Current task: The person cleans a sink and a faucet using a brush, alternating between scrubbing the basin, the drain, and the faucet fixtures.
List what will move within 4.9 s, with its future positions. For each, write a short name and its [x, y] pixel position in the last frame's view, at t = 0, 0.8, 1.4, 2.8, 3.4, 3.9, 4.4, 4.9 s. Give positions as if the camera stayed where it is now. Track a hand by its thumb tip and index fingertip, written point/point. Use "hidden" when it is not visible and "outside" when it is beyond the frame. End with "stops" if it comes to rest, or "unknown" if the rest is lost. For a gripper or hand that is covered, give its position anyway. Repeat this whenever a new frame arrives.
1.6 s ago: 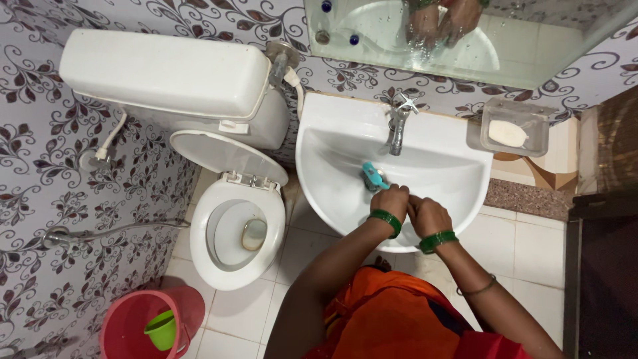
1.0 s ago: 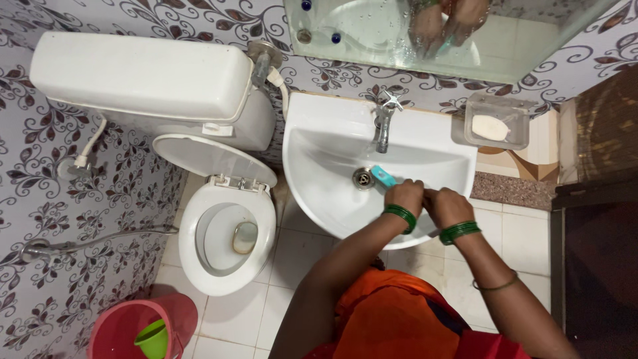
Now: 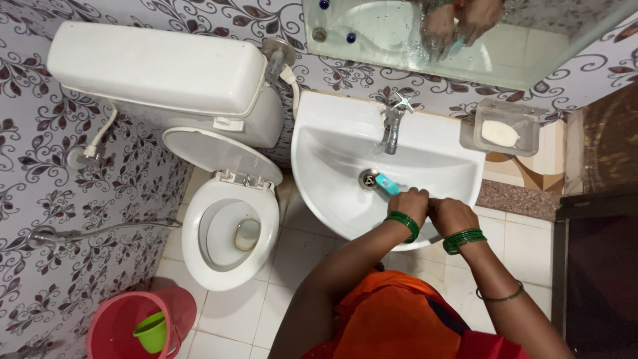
turquoise scrub brush: [409, 195] [387, 191] [398, 188] [415, 209] [431, 214] [406, 221] [421, 219] [461, 201]
left hand: [425, 208]/[422, 199] [399, 201]/[400, 195] [409, 201]/[409, 191] [430, 218]/[427, 210] [446, 227]/[439, 217] [425, 242]/[409, 224] [448, 237]/[430, 223] [470, 213]/[461, 202]
right hand: [428, 210]/[429, 212] [404, 204]/[405, 202] [415, 202]/[413, 202] [437, 218]/[437, 219] [450, 227]/[451, 229] [431, 228]/[423, 221] [444, 228]/[439, 223] [468, 210]/[471, 209]

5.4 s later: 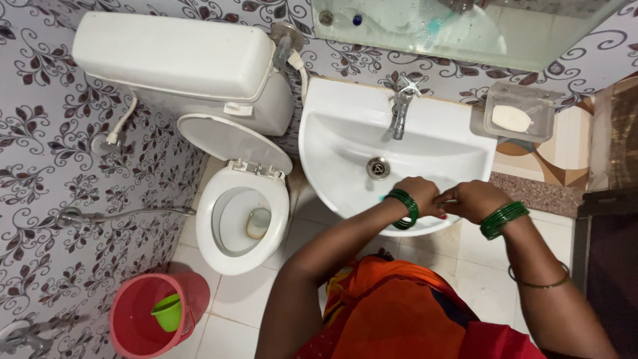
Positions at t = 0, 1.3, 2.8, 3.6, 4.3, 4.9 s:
turquoise scrub brush: [427, 201] [385, 203] [373, 198] [391, 202] [389, 182] [377, 176]
left hand: [443, 221]/[426, 210] [400, 211]/[391, 210] [386, 203]/[375, 203] [413, 212]/[398, 207] [401, 188]/[399, 183] [387, 182]/[386, 178]
right hand: [439, 209]/[433, 203] [408, 211]/[402, 202] [400, 204]/[391, 196] [410, 207]/[405, 199] [406, 195]/[407, 189] [392, 189]/[392, 181]

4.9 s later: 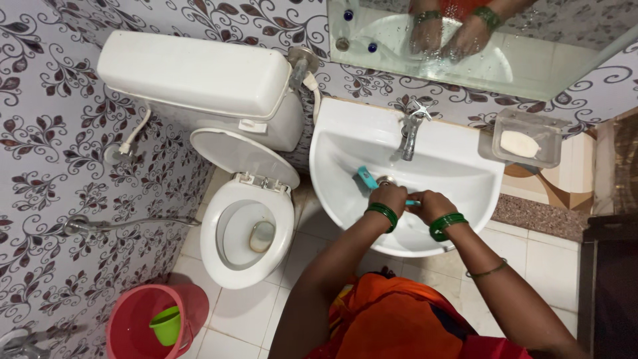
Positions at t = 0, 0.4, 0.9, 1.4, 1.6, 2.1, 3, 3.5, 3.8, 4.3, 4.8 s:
turquoise scrub brush: [392, 195] [395, 204] [409, 212] [415, 208] [431, 223] [408, 198] [411, 196] [407, 211] [417, 226] [453, 227] [476, 219]
left hand: [401, 201]/[400, 197] [406, 213]/[404, 206] [422, 223]/[419, 215] [428, 223]/[424, 214] [440, 232]/[438, 224] [414, 207]/[413, 201] [422, 206]/[420, 200] [418, 225]/[416, 215] [430, 240]/[426, 229] [465, 239]/[459, 232] [491, 230]/[488, 221]
right hand: [406, 208]/[406, 201] [410, 218]/[410, 210] [427, 225]/[424, 216] [431, 224]/[431, 221] [446, 236]/[447, 232] [423, 213]/[423, 211] [426, 212]/[424, 211] [420, 228]/[423, 225] [434, 242]/[431, 234] [471, 245]/[472, 241] [498, 234]/[503, 236]

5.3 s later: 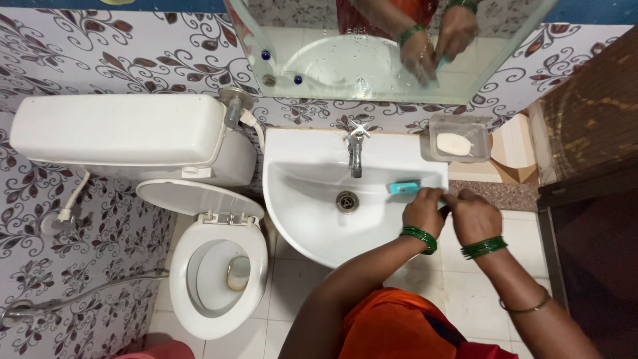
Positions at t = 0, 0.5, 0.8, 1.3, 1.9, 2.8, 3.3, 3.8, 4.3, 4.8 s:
turquoise scrub brush: [432, 193] [449, 185] [427, 187] [456, 184] [447, 183] [427, 178] [433, 184] [414, 193] [421, 202] [429, 179]
left hand: [448, 207]/[442, 193] [472, 201]/[461, 183] [443, 200]/[436, 184] [470, 214]/[464, 185] [463, 211]/[454, 182] [449, 207]/[436, 174] [449, 213]/[441, 180] [430, 216]/[422, 190] [432, 228]/[438, 206] [431, 202]/[438, 184]
right hand: [453, 208]/[445, 201] [475, 198]/[464, 187] [449, 198]/[439, 191] [493, 194]/[478, 181] [484, 193]/[469, 183] [460, 189]/[454, 176] [462, 194]/[454, 182] [440, 204]/[435, 196] [439, 227]/[449, 218] [438, 206]/[445, 185]

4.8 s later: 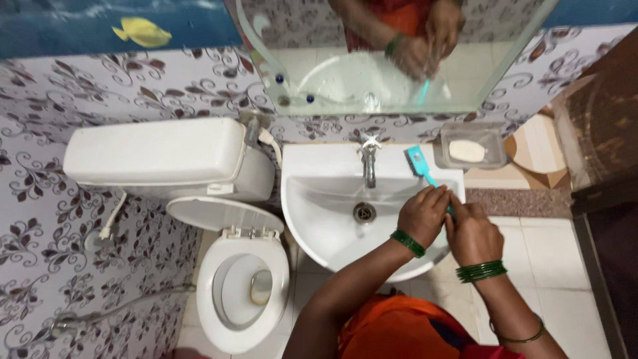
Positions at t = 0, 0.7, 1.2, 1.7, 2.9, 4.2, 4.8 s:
turquoise scrub brush: [437, 187] [462, 172] [412, 174] [465, 178] [417, 146] [410, 142] [417, 174]
left hand: [442, 211]/[447, 192] [464, 195]/[475, 179] [417, 188]/[423, 174] [465, 198]/[477, 182] [436, 170]/[424, 141] [436, 167]/[415, 137] [430, 190]/[428, 176]
right hand: [447, 214]/[452, 193] [464, 201]/[472, 185] [422, 196]/[425, 179] [468, 206]/[475, 189] [446, 154]/[434, 141] [440, 146]/[427, 138] [434, 196]/[429, 182]

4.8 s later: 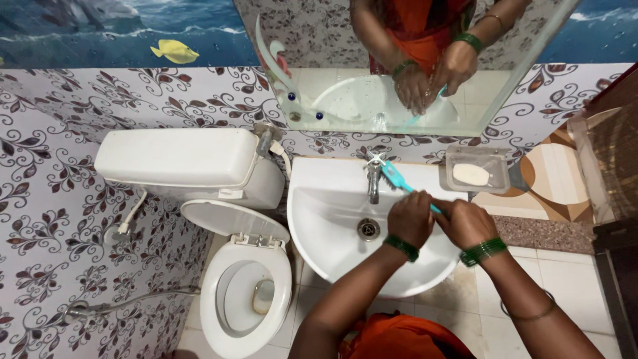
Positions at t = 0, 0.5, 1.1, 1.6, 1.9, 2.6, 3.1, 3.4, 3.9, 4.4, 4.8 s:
turquoise scrub brush: [417, 194] [412, 213] [405, 191] [407, 193] [411, 217] [411, 206] [417, 188] [419, 208] [418, 195] [423, 224] [397, 226]
left hand: [429, 211]/[427, 197] [424, 231]/[422, 217] [413, 206]/[412, 194] [416, 208]/[416, 193] [421, 235]/[419, 222] [420, 222]/[419, 211] [427, 202]/[425, 192] [427, 226]/[429, 210] [426, 210]/[427, 194] [432, 243]/[433, 233] [406, 247]/[404, 234]
right hand: [432, 217]/[428, 203] [428, 237]/[425, 222] [419, 213]/[420, 200] [422, 216]/[421, 200] [424, 241]/[423, 222] [421, 228]/[422, 215] [431, 207]/[433, 197] [431, 232]/[430, 219] [431, 215]/[431, 205] [443, 256]/[438, 238] [417, 258]/[408, 236]

